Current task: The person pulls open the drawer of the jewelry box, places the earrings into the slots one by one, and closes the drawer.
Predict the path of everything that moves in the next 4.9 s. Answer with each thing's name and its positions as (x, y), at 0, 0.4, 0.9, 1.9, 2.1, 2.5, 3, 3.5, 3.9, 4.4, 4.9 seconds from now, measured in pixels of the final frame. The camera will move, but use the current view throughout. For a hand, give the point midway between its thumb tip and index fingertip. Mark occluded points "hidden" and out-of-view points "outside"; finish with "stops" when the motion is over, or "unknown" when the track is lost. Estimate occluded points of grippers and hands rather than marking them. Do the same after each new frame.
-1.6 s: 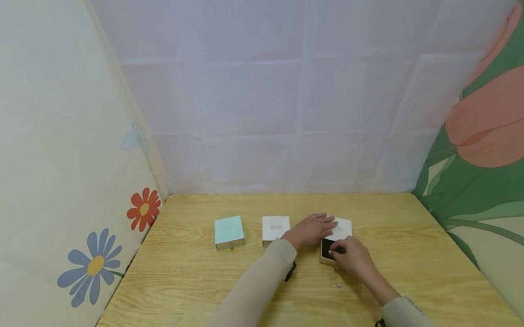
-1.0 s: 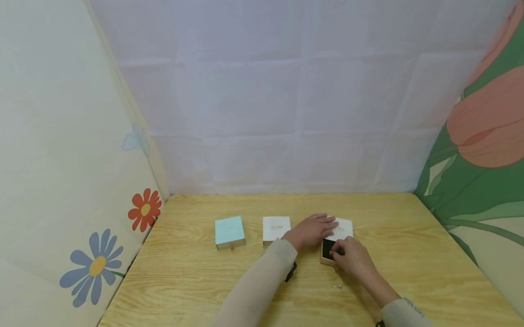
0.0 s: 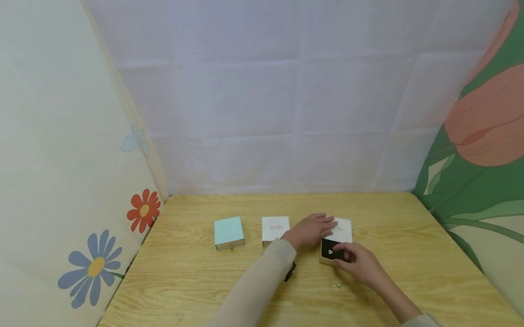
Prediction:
small silver heart earring: (337, 285) (337, 285) (337, 285) (337, 285) (337, 285) (338, 285) (341, 284) (343, 284) (341, 282) (341, 271) (344, 260)
right hand: (339, 259) (340, 267) (342, 280) (340, 292) (340, 293) (342, 291) (347, 290) (348, 290) (347, 291) (347, 279) (350, 265)

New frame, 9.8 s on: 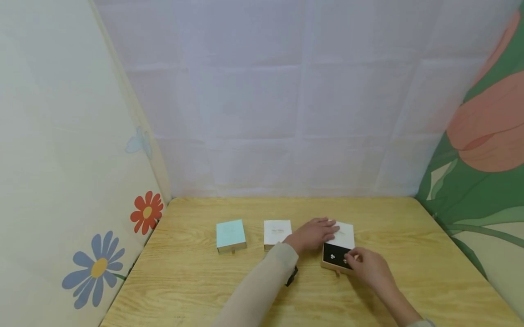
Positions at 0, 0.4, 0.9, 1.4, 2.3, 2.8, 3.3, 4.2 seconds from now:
small silver heart earring: (346, 261) (346, 261) (346, 261) (346, 261) (345, 256) (344, 252) (345, 250) hidden
right hand: (352, 261) (343, 276) (340, 281) (337, 278) (336, 273) (337, 268) (337, 264) (338, 259)

